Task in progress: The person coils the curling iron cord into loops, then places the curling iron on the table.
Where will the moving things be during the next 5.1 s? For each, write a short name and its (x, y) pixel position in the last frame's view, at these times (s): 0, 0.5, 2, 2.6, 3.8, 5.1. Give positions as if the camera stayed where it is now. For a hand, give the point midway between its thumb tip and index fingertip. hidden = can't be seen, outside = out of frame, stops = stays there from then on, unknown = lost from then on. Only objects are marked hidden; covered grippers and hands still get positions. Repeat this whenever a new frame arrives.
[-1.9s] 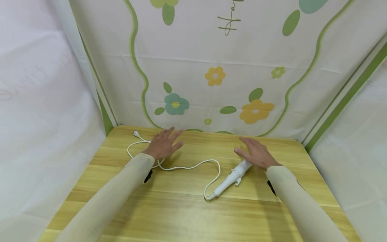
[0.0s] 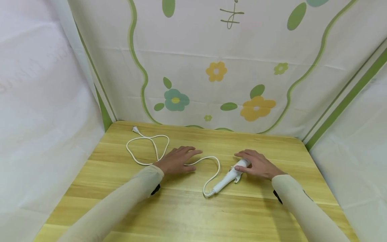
white corded curling iron: (233, 175) (233, 175) (233, 175) (232, 174) (229, 165) (236, 149)
left hand: (199, 161) (203, 163) (197, 160) (190, 154) (182, 149) (186, 163)
right hand: (237, 162) (238, 166) (244, 174) (247, 177) (244, 172) (253, 156)

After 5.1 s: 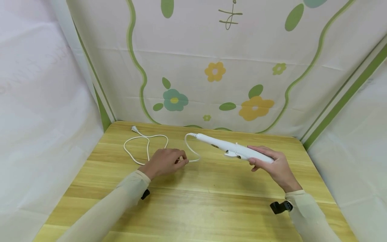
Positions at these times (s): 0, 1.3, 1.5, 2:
white corded curling iron: (235, 149) (227, 161) stops
left hand: (185, 163) (196, 147) (195, 134) (190, 125)
right hand: (251, 156) (241, 165) stops

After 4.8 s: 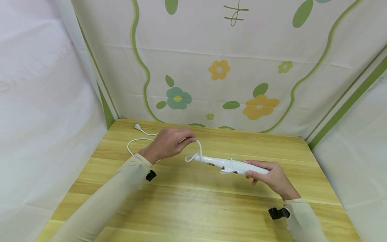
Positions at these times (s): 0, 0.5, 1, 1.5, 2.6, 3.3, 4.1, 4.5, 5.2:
white corded curling iron: (232, 166) (232, 165) (233, 163) (233, 160) (235, 160) (238, 150) (233, 152) (238, 146) (228, 160)
left hand: (195, 142) (195, 139) (196, 140) (196, 142) (198, 147) (202, 157) (194, 160) (195, 165) (196, 146)
right hand: (248, 169) (248, 168) (251, 166) (251, 163) (254, 163) (256, 154) (250, 155) (254, 151) (244, 162)

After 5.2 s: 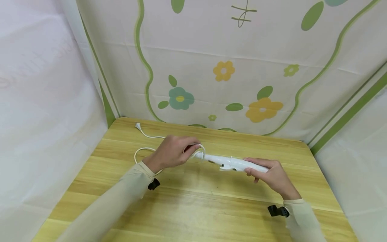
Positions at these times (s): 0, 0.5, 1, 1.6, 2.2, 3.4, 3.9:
white corded curling iron: (231, 164) (230, 170) (236, 163) (240, 155) (244, 151) (244, 156) (235, 171)
left hand: (199, 149) (197, 142) (197, 151) (206, 164) (210, 160) (205, 158) (199, 141)
right hand: (247, 166) (247, 172) (254, 167) (259, 161) (261, 158) (260, 161) (253, 173)

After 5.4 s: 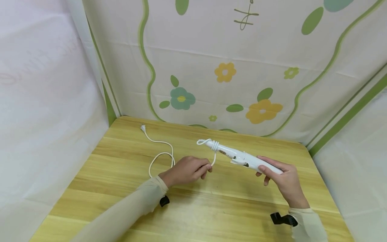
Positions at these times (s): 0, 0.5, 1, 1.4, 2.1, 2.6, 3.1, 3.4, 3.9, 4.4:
white corded curling iron: (242, 158) (241, 158) (248, 153) (243, 160) (235, 174) (239, 174) (241, 175) (241, 169) (240, 160) (248, 154)
left hand: (211, 172) (211, 168) (209, 171) (208, 166) (205, 153) (209, 160) (212, 168) (219, 173) (217, 170) (214, 170)
right hand: (261, 164) (259, 165) (264, 160) (260, 165) (253, 176) (258, 176) (260, 177) (260, 172) (258, 166) (264, 161)

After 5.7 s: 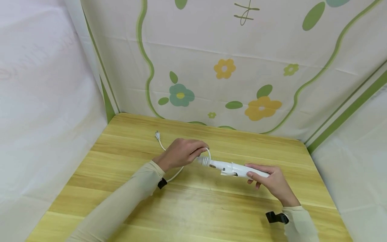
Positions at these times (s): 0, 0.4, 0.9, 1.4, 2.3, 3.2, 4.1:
white corded curling iron: (232, 169) (231, 175) (237, 172) (240, 159) (244, 150) (236, 162) (235, 172)
left hand: (207, 151) (208, 153) (213, 161) (217, 161) (216, 164) (207, 152) (212, 161)
right hand: (248, 171) (249, 175) (257, 173) (259, 164) (261, 157) (251, 165) (255, 173)

